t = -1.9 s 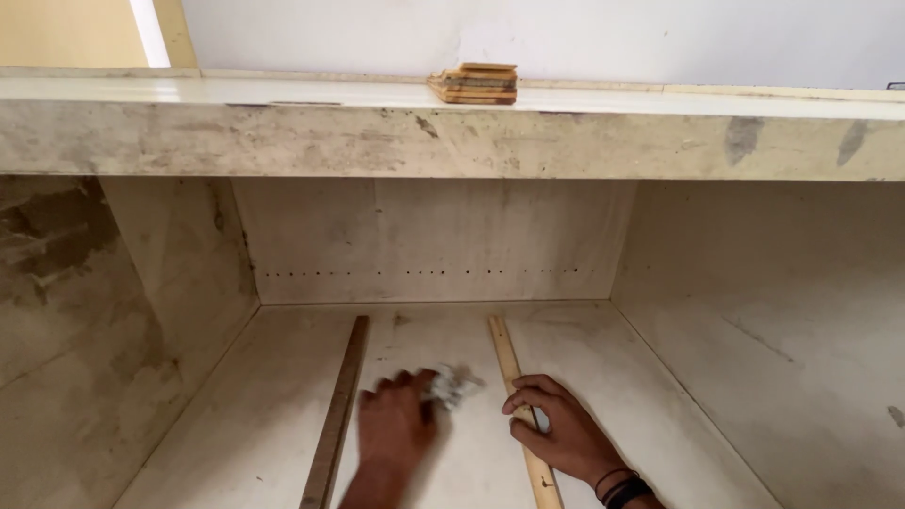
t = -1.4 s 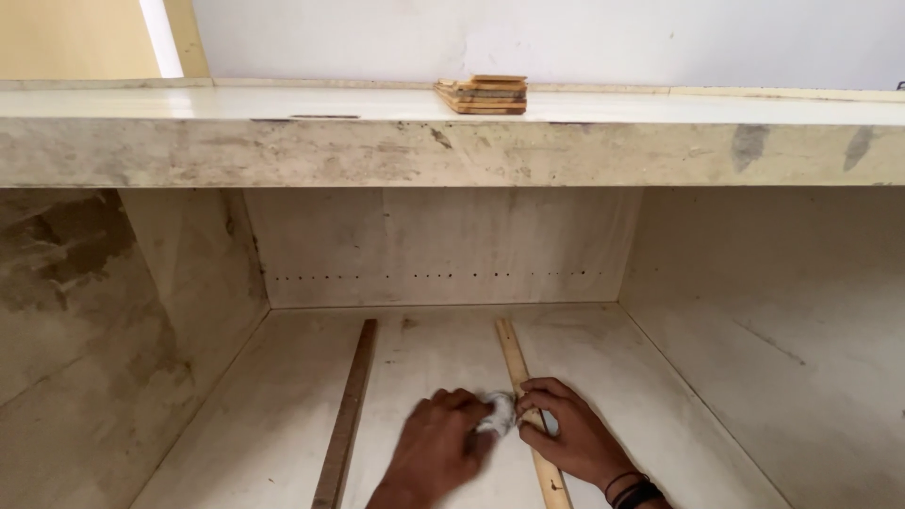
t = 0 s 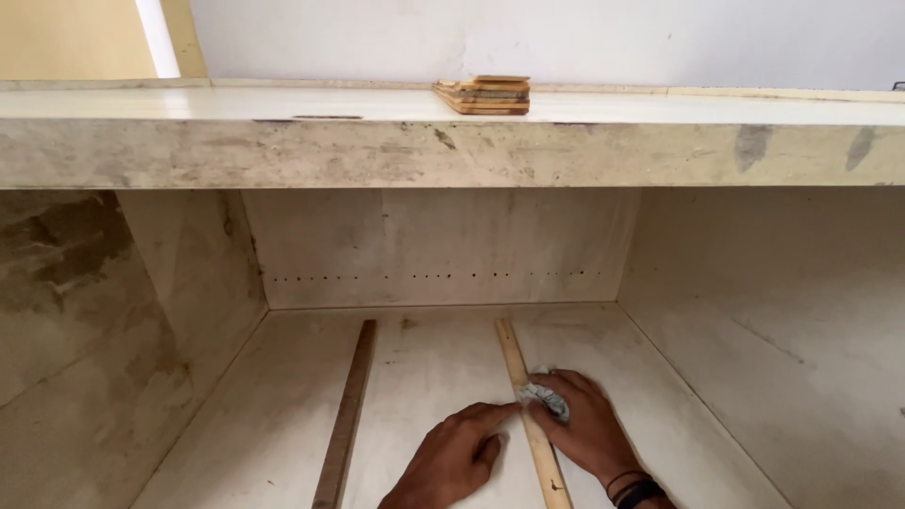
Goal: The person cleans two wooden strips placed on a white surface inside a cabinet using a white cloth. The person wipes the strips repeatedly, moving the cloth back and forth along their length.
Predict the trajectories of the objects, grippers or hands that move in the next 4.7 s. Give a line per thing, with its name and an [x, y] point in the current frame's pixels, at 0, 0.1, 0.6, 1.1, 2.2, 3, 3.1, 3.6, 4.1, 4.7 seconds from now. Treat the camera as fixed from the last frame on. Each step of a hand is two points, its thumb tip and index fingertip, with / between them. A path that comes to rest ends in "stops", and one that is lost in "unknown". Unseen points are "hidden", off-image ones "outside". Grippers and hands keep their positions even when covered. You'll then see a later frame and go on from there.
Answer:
crumpled white cloth: [546, 400] [553, 398] [564, 390] [534, 388] [475, 395] [461, 385] [439, 376] [424, 389] [415, 404] hidden
left hand: [497, 443]/[517, 407] [499, 444]/[519, 409] [498, 445]/[521, 415] [505, 443]/[507, 392] [479, 437]/[494, 408] [452, 403]/[455, 397] [440, 403]/[436, 375] [413, 413]/[425, 379] [411, 410]/[416, 389] [402, 414]/[410, 396]
right hand: [536, 405]/[532, 377] [542, 407]/[545, 387] [578, 411]/[557, 375] [541, 410]/[531, 372] [526, 420]/[519, 400] [526, 419]/[520, 414] stops

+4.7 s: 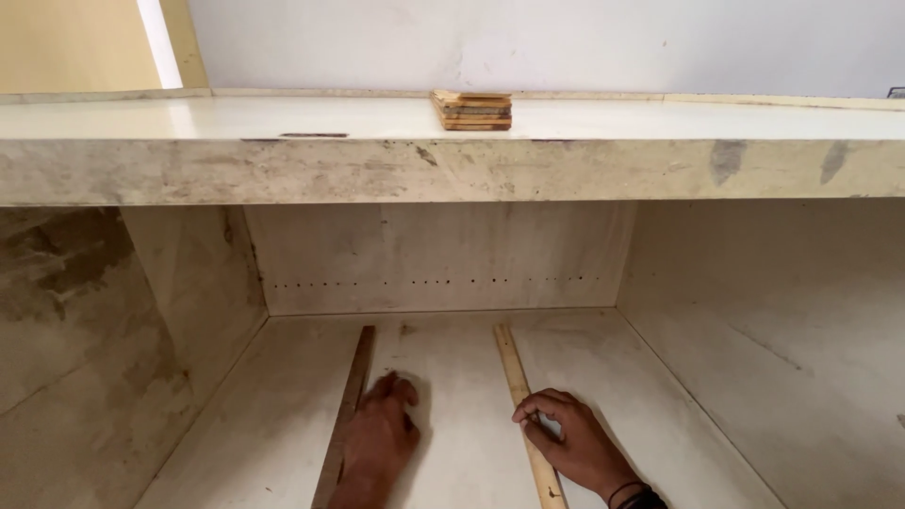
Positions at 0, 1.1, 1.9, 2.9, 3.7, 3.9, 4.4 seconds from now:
crumpled white cloth: hidden [374, 397] [396, 422] hidden hidden hidden [391, 449]
left hand: [403, 419]/[411, 401] [370, 408]/[364, 374] [355, 419]/[369, 392] [346, 422]/[368, 398] stops
right hand: [527, 423]/[520, 419] [412, 450]/[401, 384] [393, 443]/[391, 424] [406, 444]/[398, 445] [500, 422]/[471, 416] [521, 440]/[488, 435] [402, 464]/[383, 455]

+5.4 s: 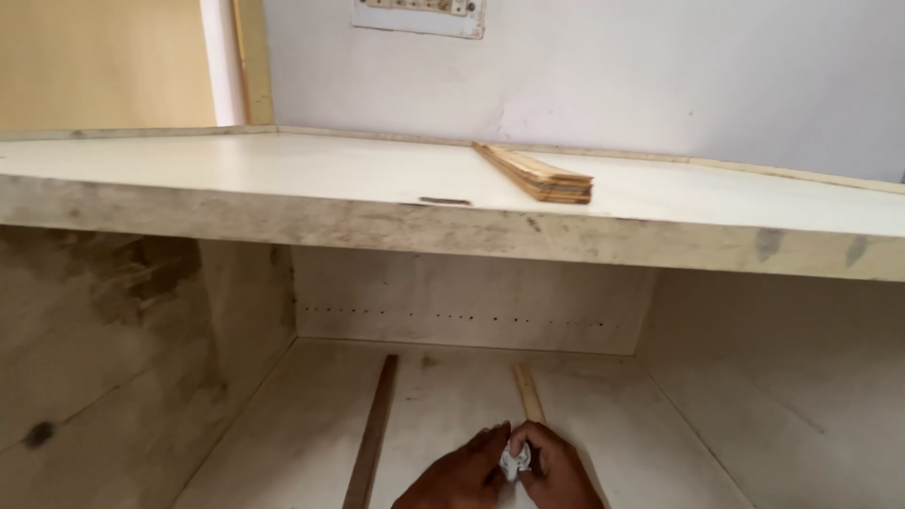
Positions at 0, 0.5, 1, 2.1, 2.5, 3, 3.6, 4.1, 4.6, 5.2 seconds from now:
crumpled white cloth: [515, 460] hidden hidden [449, 439] [422, 407] [508, 400] [514, 451] [508, 479] outside [505, 450]
left hand: [491, 472]/[493, 423] [409, 435]/[417, 408] [421, 444]/[423, 419] [442, 431]/[456, 434] [411, 441]/[417, 400] [525, 441]/[507, 390] [506, 455]/[511, 422] [475, 425]/[485, 397] [463, 432]/[475, 408] [467, 446]/[484, 418]
right hand: [525, 474]/[519, 456] [518, 465]/[515, 460] [523, 464]/[515, 453] [525, 464]/[518, 456] [526, 464]/[517, 454] [528, 462]/[521, 450] [515, 464]/[513, 430] [506, 501]/[509, 482] outside [520, 461]/[494, 445]

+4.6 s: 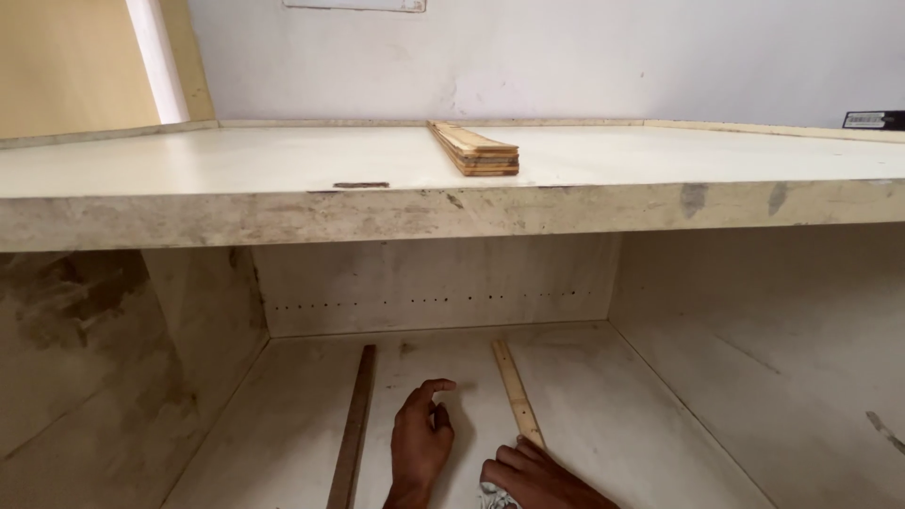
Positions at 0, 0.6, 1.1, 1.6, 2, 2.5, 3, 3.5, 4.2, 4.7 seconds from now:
crumpled white cloth: [496, 495] [483, 426] [472, 430] [471, 433] [464, 428] [413, 417] [343, 405] [251, 420] [271, 425] [380, 418]
left hand: [438, 413]/[450, 389] [444, 427]/[459, 397] [435, 409]/[441, 376] [446, 435]/[458, 389] [456, 450]/[469, 414] [406, 433]/[419, 412] [337, 421]/[348, 390] [281, 449]/[305, 409] [277, 439]/[291, 416] [392, 427]/[390, 400]
right hand: [488, 508]/[497, 491] [498, 434]/[471, 423] [490, 441]/[462, 421] [493, 450]/[460, 421] [482, 428]/[477, 415] [479, 436]/[475, 434] [479, 438]/[474, 436] [479, 437]/[473, 433] [478, 438]/[473, 433] [470, 435]/[472, 429]

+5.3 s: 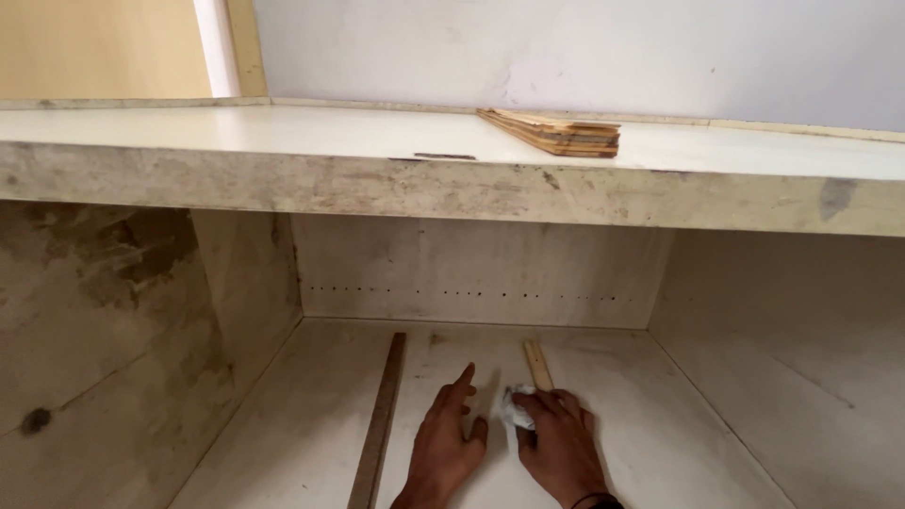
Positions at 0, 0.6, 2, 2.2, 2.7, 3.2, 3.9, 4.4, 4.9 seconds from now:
crumpled white cloth: [518, 409] [504, 431] [492, 435] [501, 423] [515, 412] [599, 411] [602, 414] [577, 420] [595, 411]
left hand: [480, 427]/[470, 362] [457, 416]/[468, 378] [447, 409]/[458, 386] [447, 412]/[460, 396] [457, 403]/[446, 417] [451, 415]/[448, 418] [474, 408]/[455, 452] [475, 421]/[458, 447] [474, 418]/[460, 451]
right hand: [525, 431]/[514, 394] [509, 448]/[496, 424] [501, 461]/[483, 426] [512, 447]/[498, 414] [527, 436]/[509, 398] [607, 434]/[596, 399] [602, 432]/[592, 400] [586, 440]/[574, 405] [592, 431]/[593, 396]

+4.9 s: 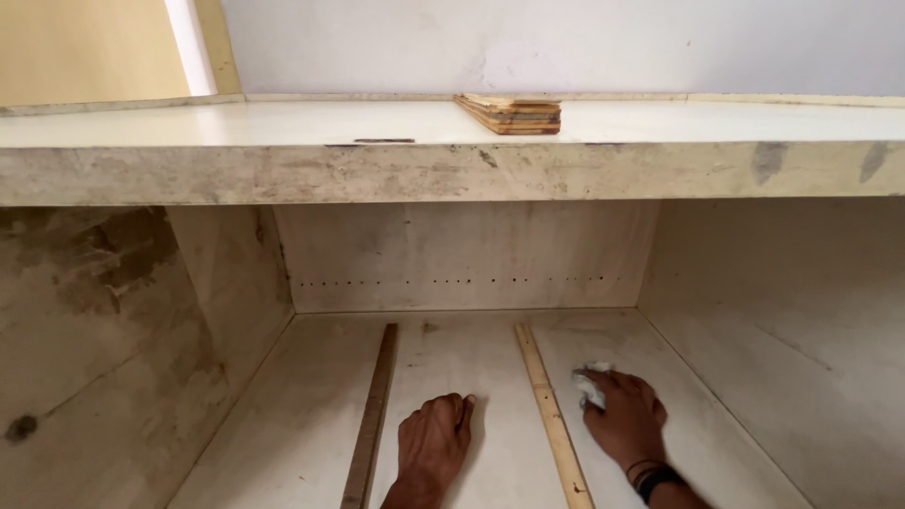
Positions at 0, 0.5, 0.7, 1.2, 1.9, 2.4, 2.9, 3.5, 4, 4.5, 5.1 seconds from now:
crumpled white cloth: [590, 386] [612, 400] [645, 383] [592, 378] [506, 421] [429, 386] [429, 388] [441, 446] [386, 425] [370, 394] [373, 393]
left hand: [470, 400]/[458, 433] [457, 420]/[446, 436] [456, 413]/[450, 421] [459, 407]/[462, 391] [504, 432]/[498, 390] [410, 395]/[411, 378] [431, 390]/[421, 376] [441, 456]/[457, 435] [387, 436]/[411, 406] [367, 399]/[371, 365] [372, 399]/[369, 375]
right hand: [587, 405]/[587, 371] [615, 418]/[604, 387] [650, 409]/[646, 374] [587, 387]/[597, 359] [507, 451]/[492, 362] [514, 434]/[494, 397] [515, 433]/[499, 415] [516, 429]/[504, 423] stops

